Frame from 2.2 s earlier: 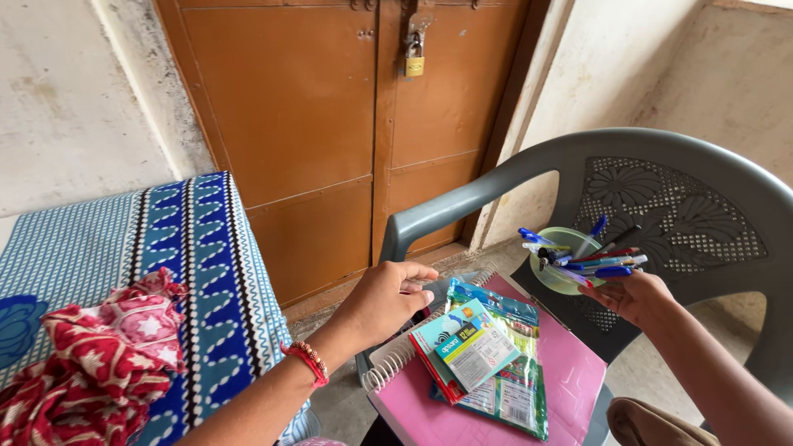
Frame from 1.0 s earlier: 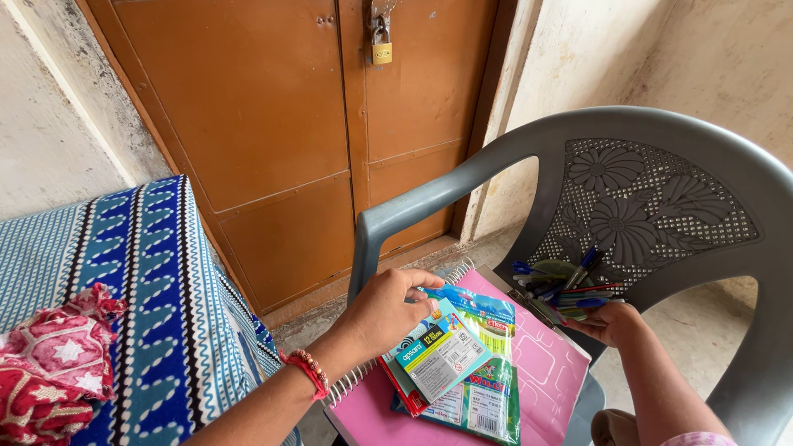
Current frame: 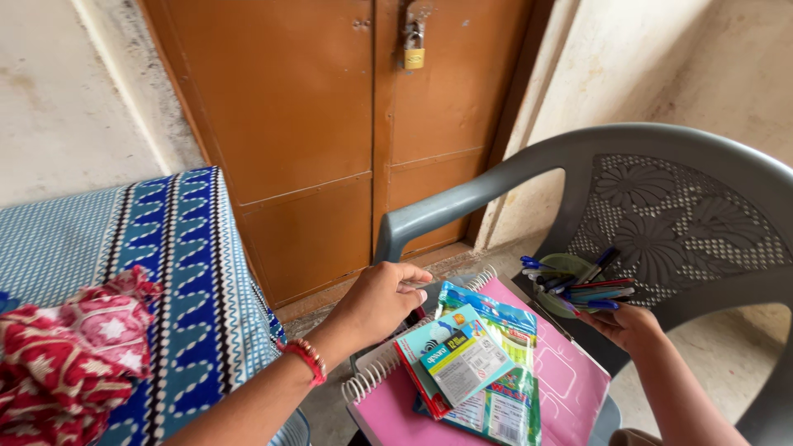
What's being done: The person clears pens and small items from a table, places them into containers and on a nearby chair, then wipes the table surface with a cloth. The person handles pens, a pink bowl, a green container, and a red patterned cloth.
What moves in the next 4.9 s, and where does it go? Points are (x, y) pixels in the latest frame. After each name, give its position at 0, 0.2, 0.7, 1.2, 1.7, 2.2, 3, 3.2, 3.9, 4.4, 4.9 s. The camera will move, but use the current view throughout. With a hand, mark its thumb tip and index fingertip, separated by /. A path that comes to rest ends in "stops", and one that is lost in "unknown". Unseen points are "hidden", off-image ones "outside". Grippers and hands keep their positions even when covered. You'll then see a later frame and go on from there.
green container with pens: (566, 281) (547, 267) (478, 229) (391, 275) (395, 289) (399, 296) (385, 298) stops
left hand: (424, 296)/(428, 279) (399, 288)/(402, 276) (364, 282)/(370, 271) (347, 286)/(354, 270) (341, 292)/(351, 274) (339, 297)/(353, 277) (330, 296)/(346, 276) (326, 288)/(341, 268) (6, 304)/(40, 268) outside outside
right hand: (604, 298)/(589, 297) (592, 282)/(580, 284) (536, 231)/(525, 238) (429, 254)/(422, 266) (426, 278)/(425, 288) (433, 282)/(434, 289) (465, 264)/(447, 254) (455, 225)/(455, 229) (182, 234)/(174, 227) outside outside

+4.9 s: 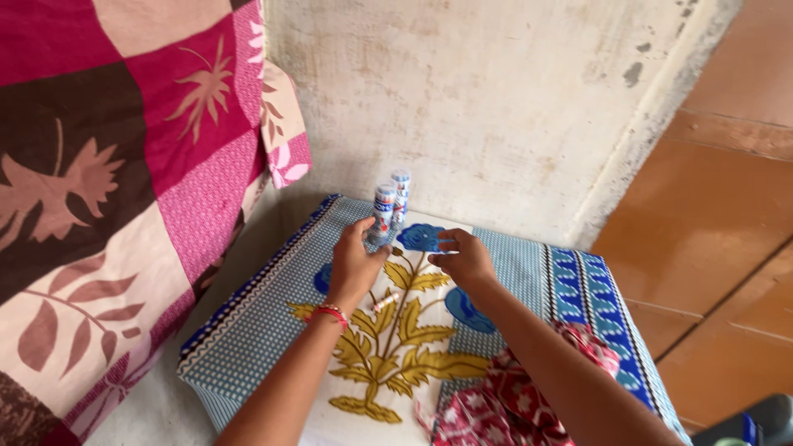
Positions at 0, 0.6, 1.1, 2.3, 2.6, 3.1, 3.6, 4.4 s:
blue and white pencil tube: (383, 211) (380, 203) (382, 208) (528, 277) (634, 340) outside outside outside
blue and white pencil tube: (400, 197) (400, 197) (386, 189) (563, 304) (684, 380) outside outside outside
left hand: (390, 248)/(373, 219) (386, 217)/(359, 190) (388, 220)/(376, 201) (560, 289)/(541, 264) (684, 369)/(662, 328) outside outside outside
right hand: (431, 259)/(442, 237) (396, 217)/(416, 183) (393, 206)/(382, 172) (568, 273)/(548, 229) (688, 358)/(660, 289) outside outside outside

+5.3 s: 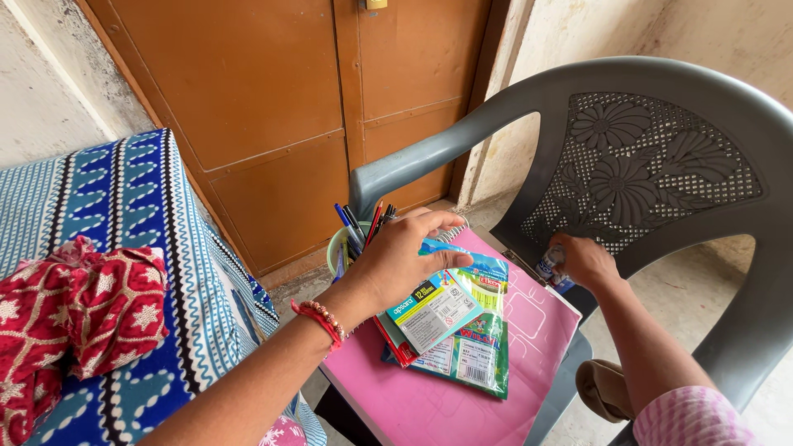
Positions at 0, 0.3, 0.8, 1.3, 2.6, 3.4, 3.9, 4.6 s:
blue and white pencil tube: (549, 261) (545, 261) (533, 256) hidden hidden hidden hidden hidden
left hand: (471, 263)/(461, 226) (472, 262)/(462, 225) (459, 268)/(447, 230) (406, 257)/(397, 217) outside outside outside outside
right hand: (554, 273)/(552, 247) (546, 277)/(542, 251) (545, 269)/(548, 237) (520, 227)/(520, 199) (74, 247)/(65, 229) outside outside outside

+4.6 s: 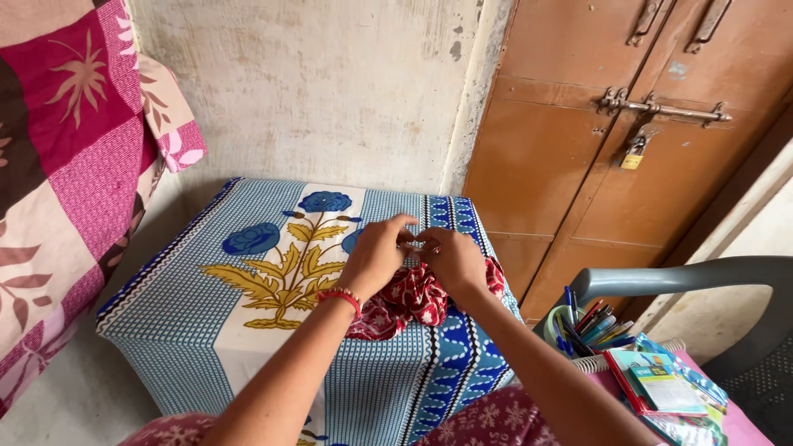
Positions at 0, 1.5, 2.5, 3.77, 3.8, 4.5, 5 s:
short pale pink pencil: (415, 248) (667, 328) (702, 386) (628, 351) (625, 356) (631, 380) hidden
left hand: (402, 242)/(415, 219) (594, 313)/(576, 310) (592, 311)/(573, 311) (581, 308)/(558, 308) (580, 308)/(558, 308) (565, 297)/(554, 296) (456, 259)/(456, 251)
right hand: (414, 254)/(419, 239) (665, 339)/(660, 328) (694, 375)/(690, 373) (631, 356)/(620, 354) (627, 361)/(616, 360) (592, 326)/(590, 325) (463, 287)/(484, 241)

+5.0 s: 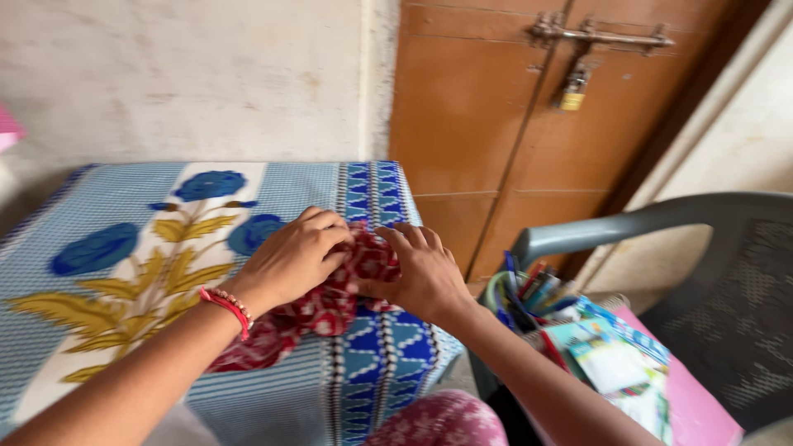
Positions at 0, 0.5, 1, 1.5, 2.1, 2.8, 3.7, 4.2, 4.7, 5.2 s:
red patterned cloth: (328, 304) (284, 300) (277, 246) (309, 245) (307, 242) (300, 239) (200, 224) (218, 169) (176, 196) (334, 168)
left hand: (344, 253)/(346, 242) (215, 283)/(212, 258) (108, 261)/(89, 233) (44, 257)/(15, 235) (44, 257)/(15, 233) (15, 277)/outside (73, 258)/(83, 232) (87, 219)/(85, 192) (96, 233)/(97, 209) (93, 235)/(93, 209)
right hand: (353, 290)/(382, 225) (249, 338)/(286, 263) (289, 248)/(294, 198) (307, 253)/(322, 212) (304, 252)/(319, 211) (292, 253)/(303, 210) (203, 250)/(194, 247) (218, 187)/(217, 162) (183, 222)/(163, 205) (347, 180)/(334, 164)

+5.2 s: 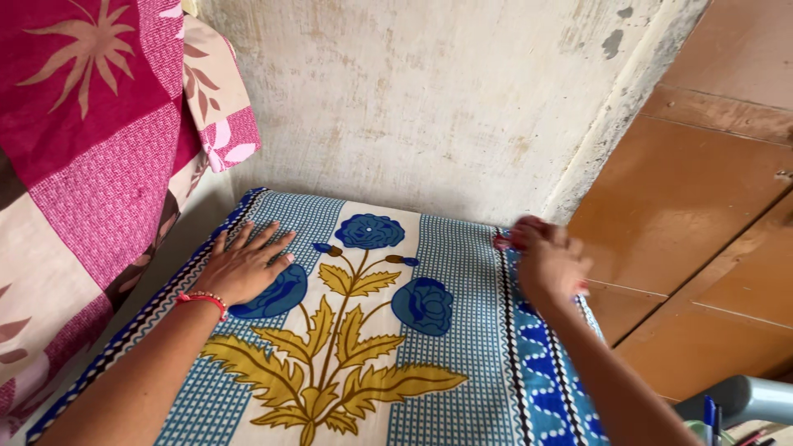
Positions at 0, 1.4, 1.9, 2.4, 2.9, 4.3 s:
red patterned cloth: (533, 244) (448, 281) (610, 310) (481, 293) (641, 336) (507, 228)
left hand: (289, 260)/(290, 232) (290, 259)/(291, 230) (290, 255)/(294, 228) (346, 279)/(342, 244) (344, 282)/(342, 247) (407, 264)/(389, 221)
right hand: (535, 256)/(520, 235) (434, 307)/(413, 271) (602, 304)/(610, 278) (467, 314)/(452, 284) (647, 329)/(642, 299) (499, 212)/(515, 193)

